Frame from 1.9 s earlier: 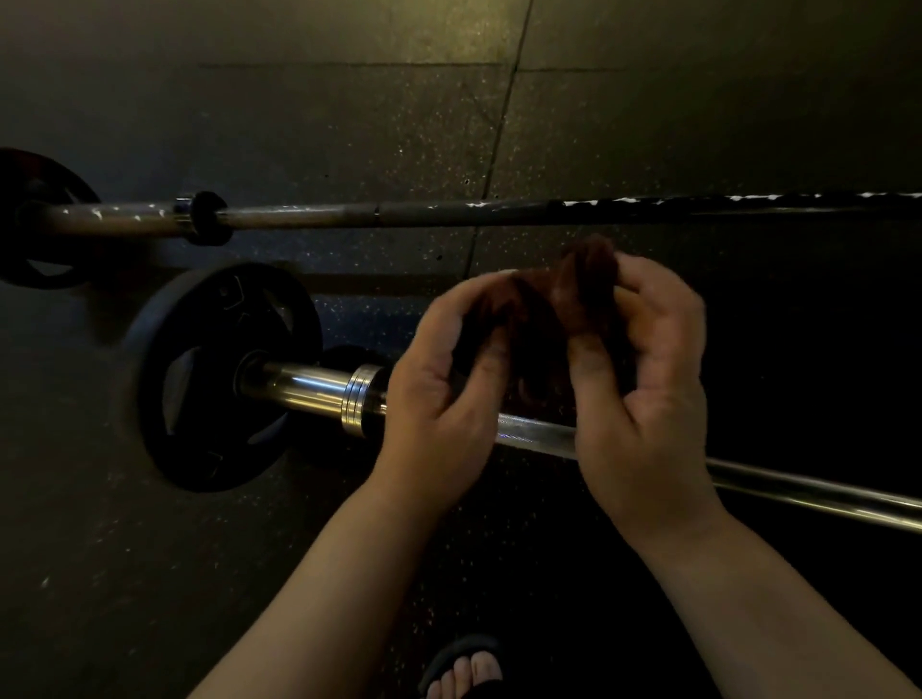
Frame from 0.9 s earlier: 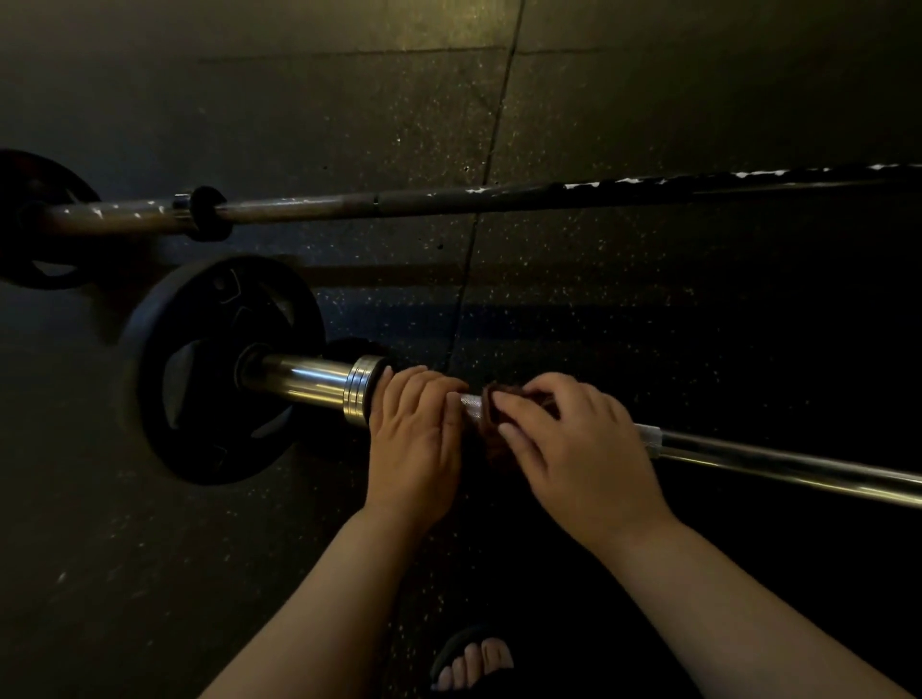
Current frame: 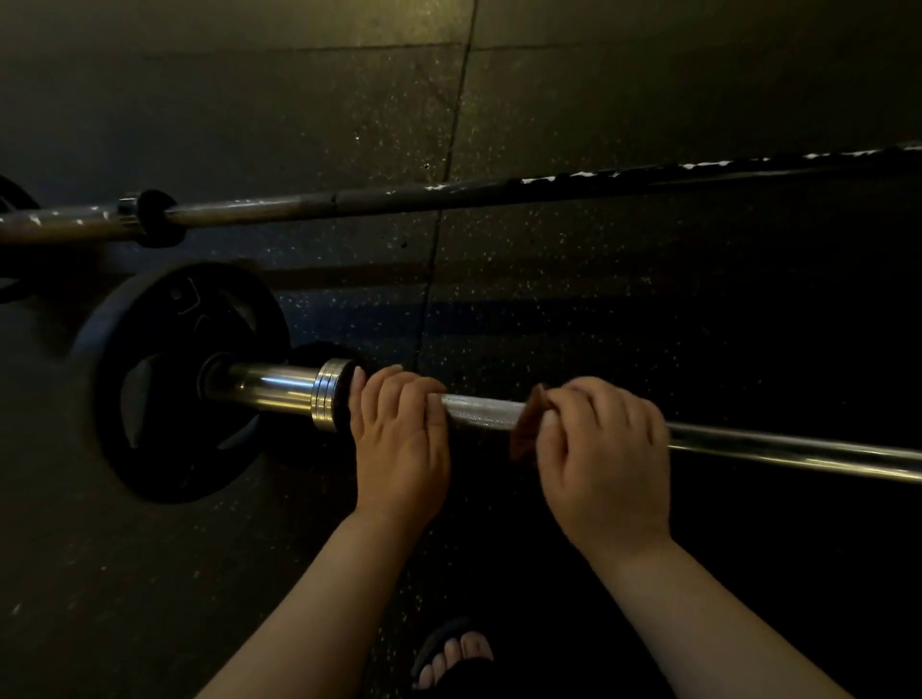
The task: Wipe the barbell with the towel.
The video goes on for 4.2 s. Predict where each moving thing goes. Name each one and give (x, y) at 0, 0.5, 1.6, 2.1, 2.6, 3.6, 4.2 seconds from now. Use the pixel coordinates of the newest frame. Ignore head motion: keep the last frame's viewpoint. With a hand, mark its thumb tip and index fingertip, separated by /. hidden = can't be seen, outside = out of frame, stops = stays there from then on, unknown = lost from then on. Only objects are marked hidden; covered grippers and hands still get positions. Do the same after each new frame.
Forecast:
dark red-brown towel: (537, 418) (544, 415) (576, 421) (609, 383) (550, 386) (656, 413) (780, 409)
left hand: (430, 397)/(442, 396) (456, 397)/(466, 399) (465, 411)/(469, 392) (499, 410)/(498, 404) (508, 424)/(502, 395) (591, 439)/(604, 381) (685, 454)/(682, 410)
right hand: (555, 416)/(556, 403) (558, 404)/(553, 395) (607, 411)/(605, 400) (566, 420)/(561, 404) (531, 429)/(525, 409) (672, 455)/(647, 414) (776, 447)/(750, 423)

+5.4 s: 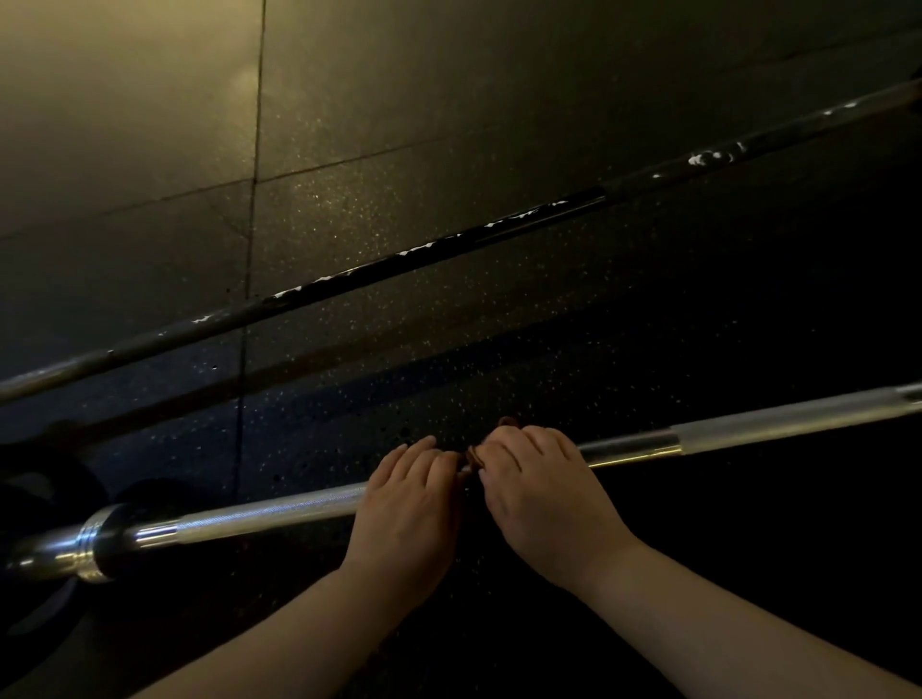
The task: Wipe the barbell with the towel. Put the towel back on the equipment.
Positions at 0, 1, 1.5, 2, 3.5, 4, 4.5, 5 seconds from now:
dark red-brown towel: (490, 445) (530, 425) (551, 435) (596, 438) outside hidden hidden hidden
left hand: (458, 497)/(457, 465) (480, 489)/(481, 453) (499, 477)/(519, 431) (555, 470)/(564, 423) unknown
right hand: (486, 477)/(484, 460) (515, 475)/(507, 461) (554, 462)/(542, 453) (601, 435)/(596, 414) outside unknown

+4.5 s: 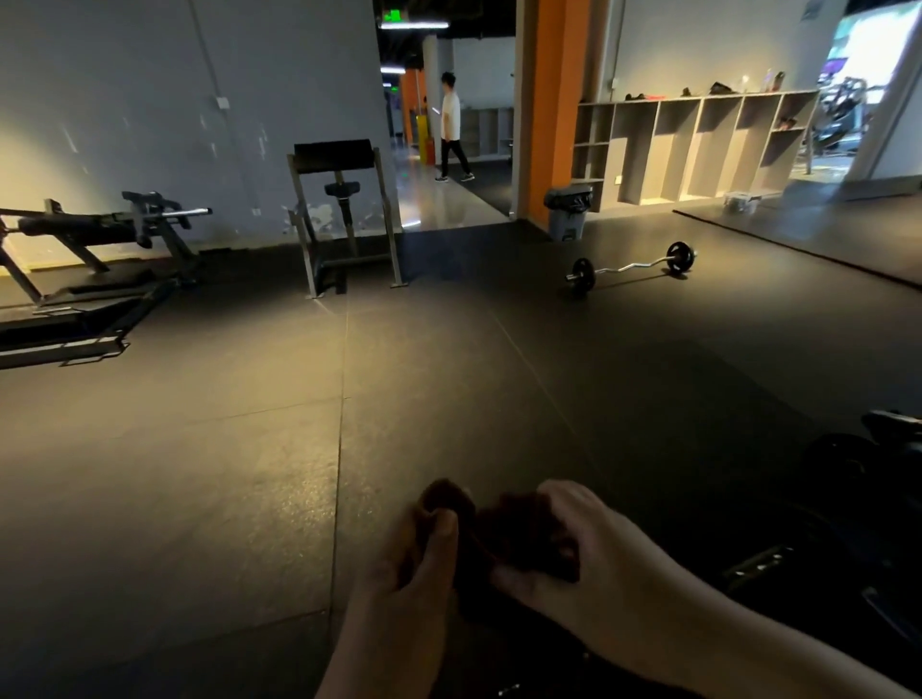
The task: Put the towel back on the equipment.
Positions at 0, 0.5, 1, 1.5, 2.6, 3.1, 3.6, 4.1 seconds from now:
dark red-brown towel: (498, 548) outside hidden hidden hidden hidden hidden hidden
right hand: (501, 573)/(501, 522) outside unknown

